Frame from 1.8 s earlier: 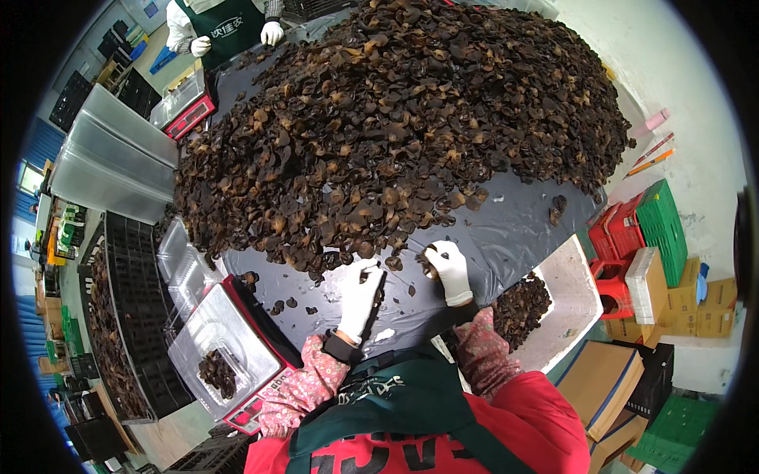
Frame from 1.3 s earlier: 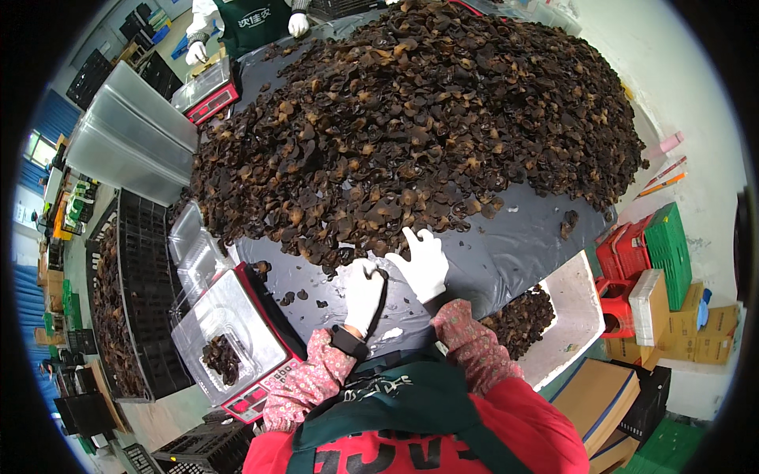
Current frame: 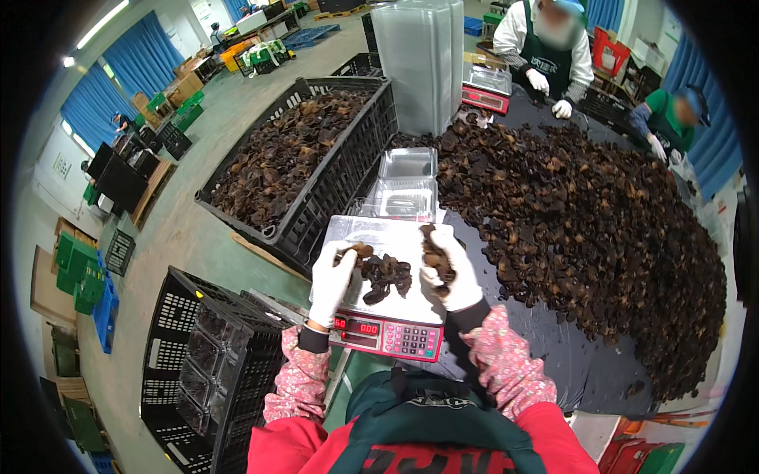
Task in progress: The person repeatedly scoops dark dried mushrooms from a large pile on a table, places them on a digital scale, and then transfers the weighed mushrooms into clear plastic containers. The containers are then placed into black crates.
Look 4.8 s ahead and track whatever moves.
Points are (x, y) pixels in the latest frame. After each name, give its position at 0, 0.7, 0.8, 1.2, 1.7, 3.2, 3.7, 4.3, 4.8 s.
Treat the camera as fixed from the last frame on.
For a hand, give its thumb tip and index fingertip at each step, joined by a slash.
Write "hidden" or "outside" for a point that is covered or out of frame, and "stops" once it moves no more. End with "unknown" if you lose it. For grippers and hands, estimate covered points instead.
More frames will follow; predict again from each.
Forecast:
handful of dark mushrooms: (356, 251) (368, 277) (368, 277) hidden hidden hidden hidden hidden hidden
handful of dark mushrooms: (436, 261) (393, 278) (393, 278) hidden hidden hidden hidden hidden hidden
handful of dark mushrooms: hidden hidden hidden hidden hidden (504, 342) (503, 342) (497, 356) (497, 357)
handful of dark mushrooms: hidden hidden hidden hidden (512, 288) (551, 375) (560, 358) (550, 346) (546, 348)
left hand: (353, 251)/(352, 248) (366, 304)/(354, 260) (368, 300)/(351, 255) (354, 282)/(356, 274) (496, 309)/(501, 299) (505, 349)/(506, 334) (501, 337)/(515, 331) (501, 360)/(500, 353) (503, 365)/(503, 353)
right hand: (438, 233)/(428, 239) (398, 294)/(401, 260) (401, 289)/(401, 261) (406, 298)/(407, 281) (510, 304)/(512, 291) (560, 363)/(557, 358) (567, 351)/(571, 340) (540, 346)/(557, 341) (543, 349)/(551, 340)

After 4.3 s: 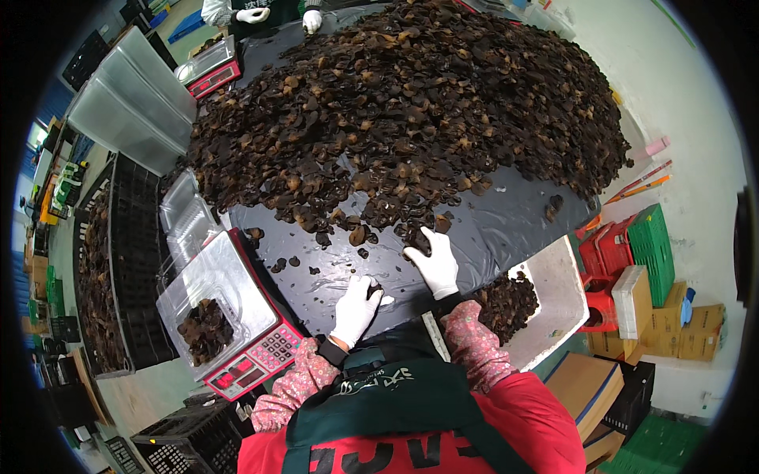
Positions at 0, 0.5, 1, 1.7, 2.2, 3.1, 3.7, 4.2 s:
clear plastic clamshell container: (210, 325) (210, 325) (210, 325) (215, 316) (211, 317) (208, 316) (208, 316) (220, 305)
handful of dark mushrooms: (374, 292) (364, 299) (271, 328) (191, 330) hidden hidden hidden hidden
handful of dark mushrooms: (420, 242) (421, 244) (361, 260) (219, 301) hidden hidden hidden hidden
left hand: (380, 292)/(374, 286) (376, 302)/(365, 292) (284, 328)/(274, 319) (191, 338)/(175, 323) (182, 336)/(175, 323) (364, 283)/(339, 264) (206, 375)/(203, 365) (207, 344)/(199, 336)
right hand: (407, 250)/(424, 231) (417, 247)/(419, 234) (344, 245)/(342, 238) (210, 288)/(204, 277) (217, 267)/(214, 268) (354, 263)/(350, 258) (271, 240)/(261, 238) (223, 224)/(221, 229)

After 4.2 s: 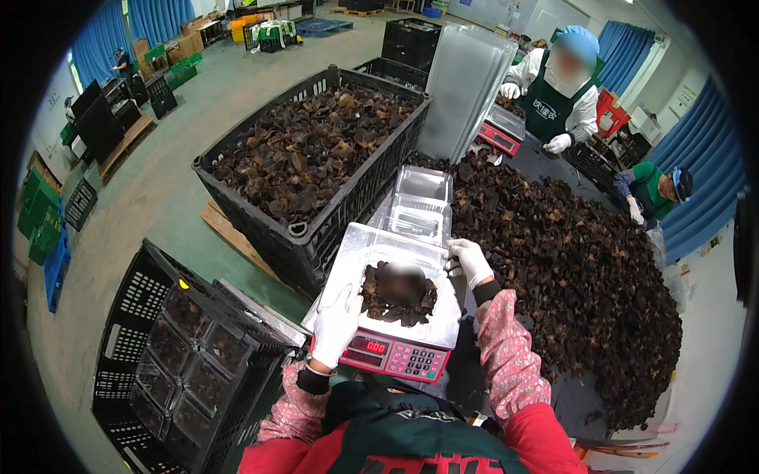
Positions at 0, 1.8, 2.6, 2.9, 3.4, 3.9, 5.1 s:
clear plastic clamshell container: (398, 288) (148, 415) hidden hidden hidden hidden hidden
clear plastic clamshell container: (419, 220) (419, 220) (419, 220) (419, 220) (418, 215) (416, 210) (417, 202)
left hand: (358, 299)/(349, 284) (126, 427)/(127, 412) (149, 362)/(161, 353) (440, 256)/(441, 259) (405, 232)/(404, 229) (400, 225)/(400, 221) (406, 181)/(413, 177)
right hand: (452, 244)/(443, 244) (334, 408)/(317, 400) (441, 341)/(432, 345) (469, 371)/(460, 365) (496, 434)/(497, 426) (500, 425)/(499, 417) (484, 355)/(482, 362)

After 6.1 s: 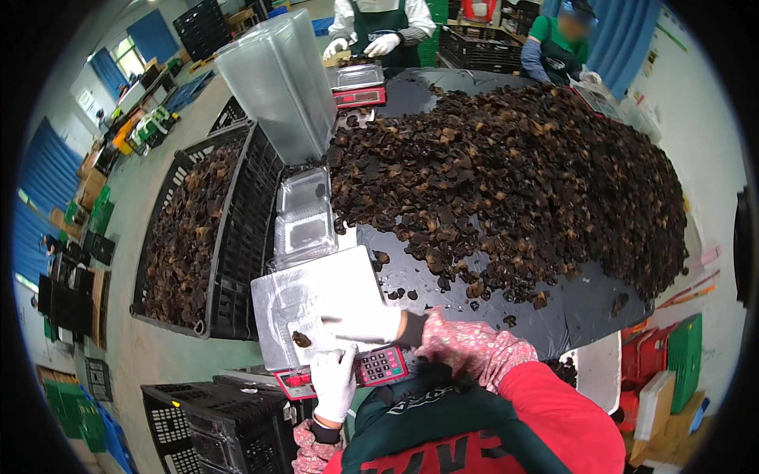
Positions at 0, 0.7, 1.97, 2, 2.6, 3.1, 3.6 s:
small bunch of dark mushrooms: hidden hidden (466, 301) (465, 304) (338, 334) (326, 329) (326, 329)
dark mushroom piece: hidden hidden hidden hidden hidden (443, 300) (417, 342)
left hand: (348, 367)/(353, 348) (394, 320)/(420, 316) (432, 308)/(453, 308) (432, 306)/(455, 305) (331, 325)/(335, 323) (407, 329)/(400, 304) (405, 328)/(426, 328)
right hand: (328, 319)/(325, 315) (418, 318)/(414, 308) (469, 287)/(459, 280) (469, 289)/(459, 282) (441, 264)/(437, 249) (444, 287)/(441, 259) (418, 262)/(416, 244)

